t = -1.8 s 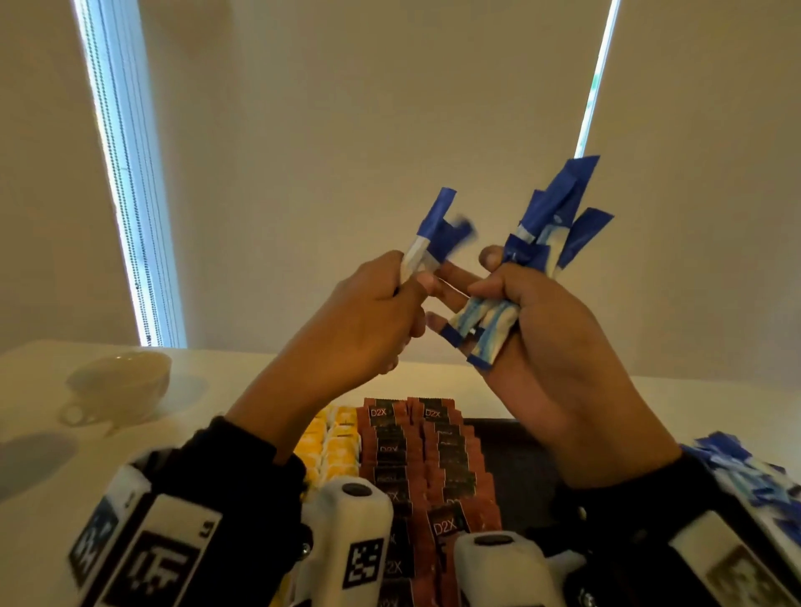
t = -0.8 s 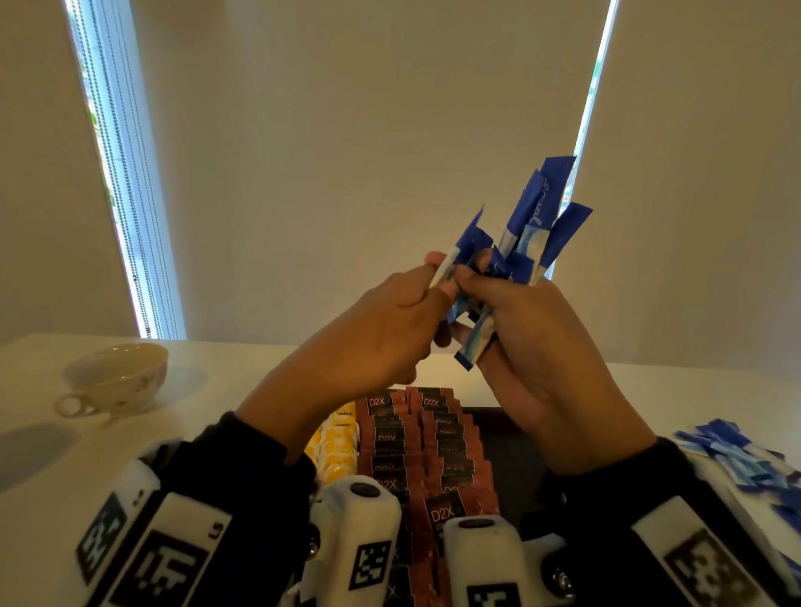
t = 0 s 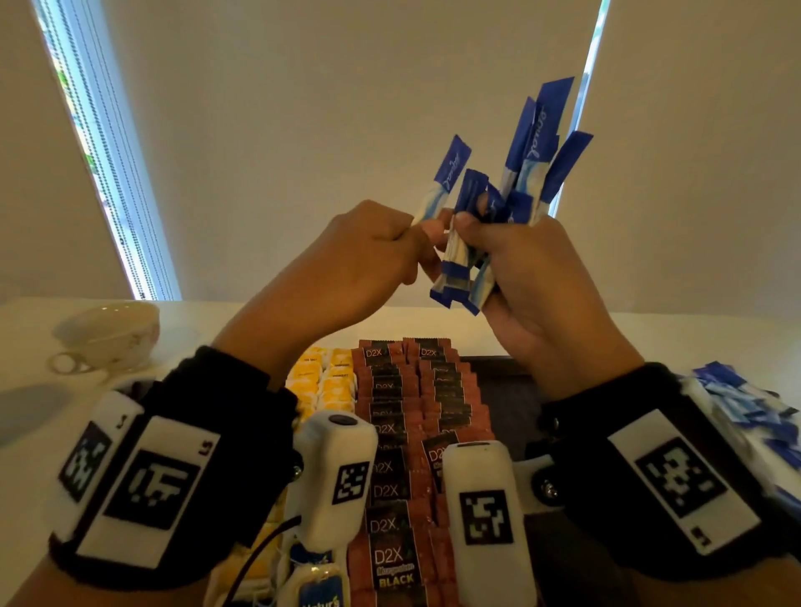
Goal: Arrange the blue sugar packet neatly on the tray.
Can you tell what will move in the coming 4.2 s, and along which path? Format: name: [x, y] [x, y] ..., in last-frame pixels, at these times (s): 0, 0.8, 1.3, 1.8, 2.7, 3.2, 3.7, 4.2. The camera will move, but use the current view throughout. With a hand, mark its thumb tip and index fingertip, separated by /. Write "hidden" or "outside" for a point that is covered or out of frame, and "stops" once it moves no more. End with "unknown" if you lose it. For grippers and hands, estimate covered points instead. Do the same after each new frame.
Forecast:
bunch of blue sugar packets: [519, 194] [484, 220] [495, 225] [492, 245] [506, 215] [502, 230] [481, 234] [489, 233]
pair of blue sugar packets: [441, 188] [424, 251] [405, 257] [412, 254] [417, 264] [390, 232] [406, 229] [414, 243]
left hand: [444, 205]/[435, 268] [446, 214]/[435, 249] [418, 231]/[417, 246] [408, 233]/[420, 225] [412, 234]/[415, 239] [377, 205]/[385, 208] [386, 210]/[389, 217] [397, 228]/[398, 234]
right hand: [454, 214]/[459, 192] [427, 250]/[426, 232] [421, 255]/[446, 252] [445, 231]/[419, 248] [429, 236]/[467, 245] [459, 244]/[453, 246] [439, 242]/[435, 257] [453, 237]/[451, 257]

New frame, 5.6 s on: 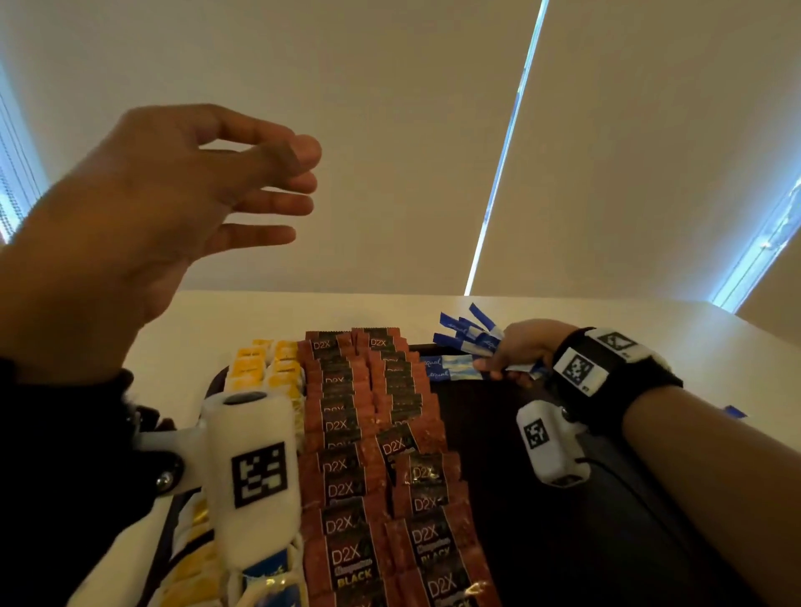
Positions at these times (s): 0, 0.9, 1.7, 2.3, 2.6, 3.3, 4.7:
bunch of blue sugar packets: [479, 338] [479, 282] [399, 258] [407, 256] [420, 252] [472, 222] [479, 206]
pair of blue sugar packets: hidden [434, 332] [402, 294] [371, 327] [386, 320] [374, 262] [380, 236]
left hand: [315, 135]/[307, 130] [337, 195]/[338, 198] [315, 209]/[320, 217] [363, 255]/[374, 248] [377, 256]/[385, 252] [373, 245]/[370, 256] [367, 226]/[374, 221]
right hand: [482, 372]/[494, 377] [467, 305]/[479, 314] [387, 295]/[403, 295] [362, 314]/[371, 319] [371, 300]/[375, 309] [418, 244]/[402, 263] [409, 218]/[407, 224]

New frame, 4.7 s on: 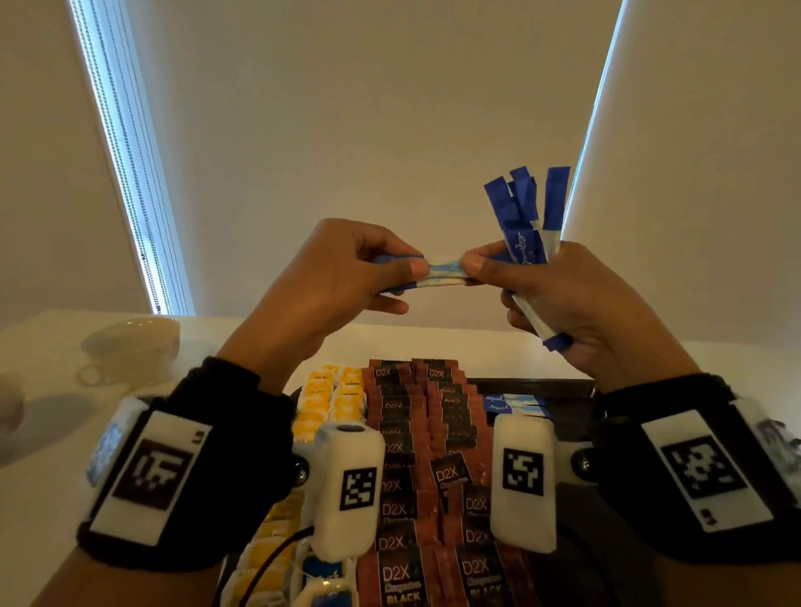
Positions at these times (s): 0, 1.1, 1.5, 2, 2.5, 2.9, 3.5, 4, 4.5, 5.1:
bunch of blue sugar packets: [531, 244] [542, 244] [614, 268] [594, 392] [562, 381] [567, 376] [539, 391] [522, 387] [514, 299] [482, 244]
pair of blue sugar packets: [436, 272] [438, 261] [508, 289] [532, 431] [521, 432] [522, 427] [516, 432] [501, 424] stops
left hand: [426, 263]/[432, 259] [409, 241]/[415, 235] [397, 199]/[388, 177] [394, 194]/[391, 180] [415, 208]/[415, 204] [417, 216]/[415, 209] [408, 212]/[406, 210] [414, 218]/[411, 219] [417, 242]/[414, 249] [469, 297]/[451, 320]
right hand: [464, 256]/[462, 261] [477, 256]/[485, 265] [548, 294]/[555, 305] [569, 440]/[588, 443] [541, 427]/[565, 422] [543, 419]/[573, 417] [543, 447]/[545, 429] [515, 436]/[527, 424] [474, 320]/[478, 337] [442, 234]/[424, 250]

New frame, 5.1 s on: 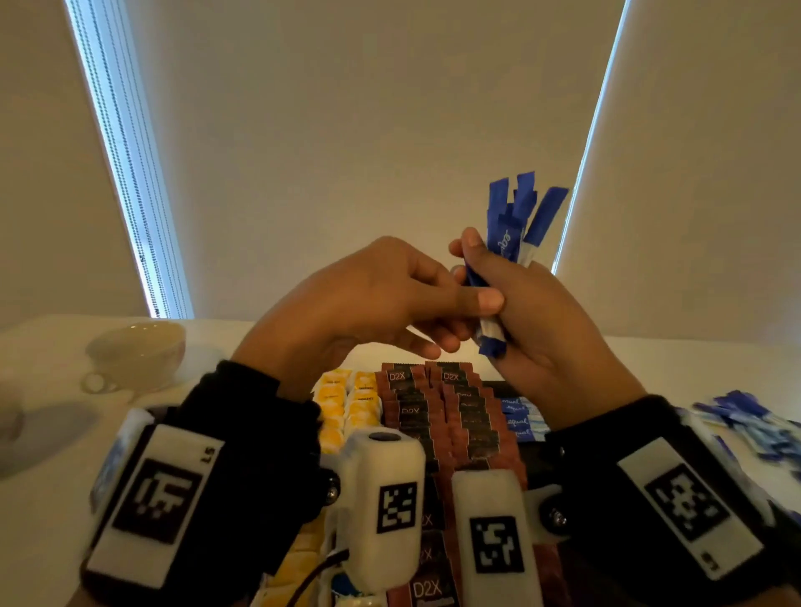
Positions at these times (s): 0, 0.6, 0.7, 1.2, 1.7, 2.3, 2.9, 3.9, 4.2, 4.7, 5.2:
bunch of blue sugar packets: [508, 244] [542, 240] [544, 240] [539, 252] [532, 244] [521, 243] [534, 239] [501, 254] [508, 242] [686, 290] [621, 403]
pair of blue sugar packets: hidden [465, 250] [471, 257] [460, 273] [468, 287] [447, 272] [453, 275] [428, 233] [418, 233] [577, 325] [562, 452]
left hand: [503, 299]/[479, 323] [474, 278]/[457, 274] [494, 275]/[466, 275] [491, 272]/[478, 277] [494, 276]/[489, 299] [465, 262]/[446, 279] [471, 273]/[462, 285] [440, 231]/[432, 218] [438, 222]/[424, 220] [389, 158]/[382, 174] [417, 176]/[403, 180]
right hand: [465, 233]/[447, 250] [491, 228]/[474, 220] [491, 231]/[476, 217] [494, 235]/[484, 234] [492, 231]/[471, 230] [467, 236]/[466, 260] [470, 249]/[468, 261] [447, 270]/[453, 280] [457, 259]/[462, 276] [634, 343]/[630, 349] [618, 458]/[644, 459]

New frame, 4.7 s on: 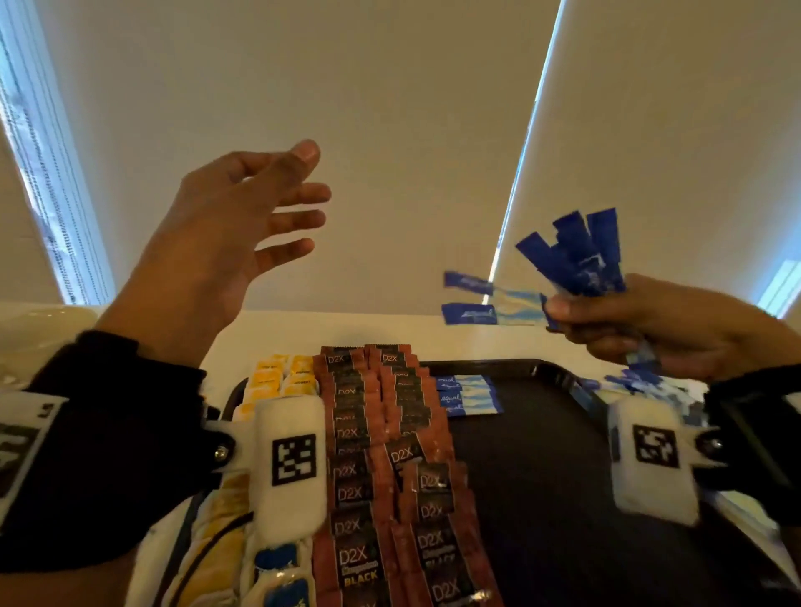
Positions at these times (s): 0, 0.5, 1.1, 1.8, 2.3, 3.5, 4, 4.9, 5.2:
bunch of blue sugar packets: [588, 269] [540, 374] [509, 374] [485, 374] [415, 262] [507, 243] [472, 242] [470, 237] [502, 229]
pair of blue sugar packets: [498, 303] [490, 422] [480, 427] stops
pair of blue sugar packets: hidden hidden hidden hidden hidden [401, 256] [384, 259] [376, 252] [378, 255]
left hand: [311, 132]/[307, 149] [340, 152]/[329, 156] [333, 160]/[322, 159] [341, 165]/[328, 164] [413, 245]/[415, 261] [363, 227]/[369, 222] [363, 231]/[362, 235] [363, 248]/[377, 248] [357, 248]/[372, 231]
right hand: [545, 318]/[543, 323] [537, 424]/[557, 423] [515, 421]/[528, 410] [472, 416]/[498, 399] [378, 277]/[402, 308] [475, 234]/[479, 269] [409, 260]/[426, 280] [410, 245]/[420, 248] [450, 229]/[435, 253]

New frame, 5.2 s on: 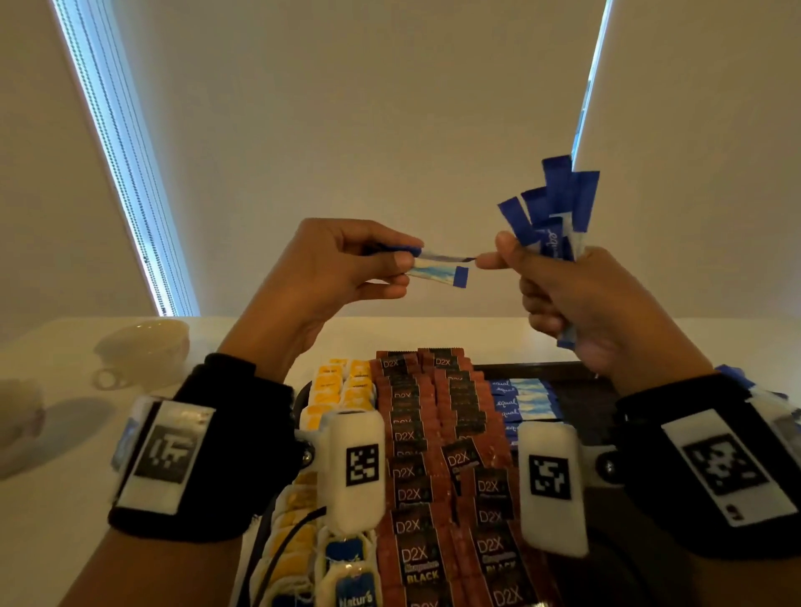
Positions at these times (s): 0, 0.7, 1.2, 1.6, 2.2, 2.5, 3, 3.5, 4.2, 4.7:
bunch of blue sugar packets: [554, 232] [533, 249] [525, 245] [527, 246] [548, 231] [642, 325] [603, 401] [581, 408] [529, 409] [499, 279]
pair of blue sugar packets: [428, 265] [435, 265] [426, 259] [431, 260] [449, 266] [563, 385] [553, 463] [550, 468] [533, 460] [535, 464]
left hand: [409, 260]/[422, 243] [431, 264]/[437, 235] [417, 253]/[417, 239] [423, 253]/[421, 245] [428, 256]/[424, 259] [384, 211]/[380, 198] [414, 230]/[415, 217] [436, 250]/[440, 244] [435, 243]/[437, 240] [468, 286]/[463, 280]
right hand: [499, 235]/[485, 259] [470, 250]/[476, 267] [463, 256]/[473, 270] [472, 258]/[480, 272] [489, 248]/[492, 265] [596, 366]/[620, 375] [582, 459]/[615, 458] [571, 448]/[616, 444] [531, 477]/[544, 454] [466, 300]/[489, 331]

